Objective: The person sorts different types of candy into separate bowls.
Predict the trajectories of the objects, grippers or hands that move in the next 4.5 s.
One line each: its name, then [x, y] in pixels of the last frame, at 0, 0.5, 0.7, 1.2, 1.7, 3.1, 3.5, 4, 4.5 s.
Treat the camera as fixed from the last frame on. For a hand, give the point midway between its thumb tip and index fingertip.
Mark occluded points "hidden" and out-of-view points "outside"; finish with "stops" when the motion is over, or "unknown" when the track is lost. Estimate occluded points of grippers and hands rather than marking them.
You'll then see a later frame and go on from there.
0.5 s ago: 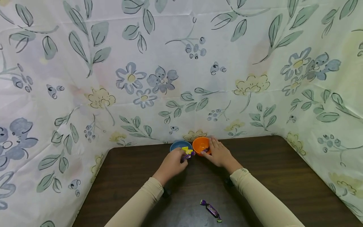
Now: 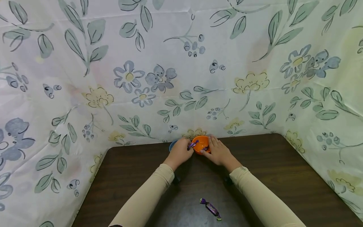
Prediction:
purple wrapped candy: [193, 145] [202, 147] stops
purple wrapped candy: [211, 209] [211, 209] [211, 209] [211, 209] [211, 209] [212, 211] [213, 213] [211, 209] [204, 196]
left hand: [192, 149] [199, 144] [199, 149] [202, 167] [210, 191] [212, 219] [213, 217] [210, 213] [204, 197]

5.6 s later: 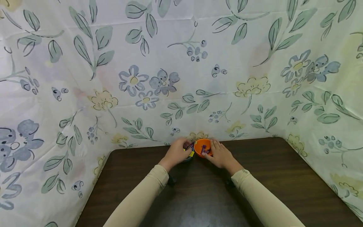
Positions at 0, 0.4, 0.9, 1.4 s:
purple wrapped candy: [189, 146] [196, 143] [204, 148] [205, 149]
left hand: [191, 148] [197, 145] [201, 146] unknown

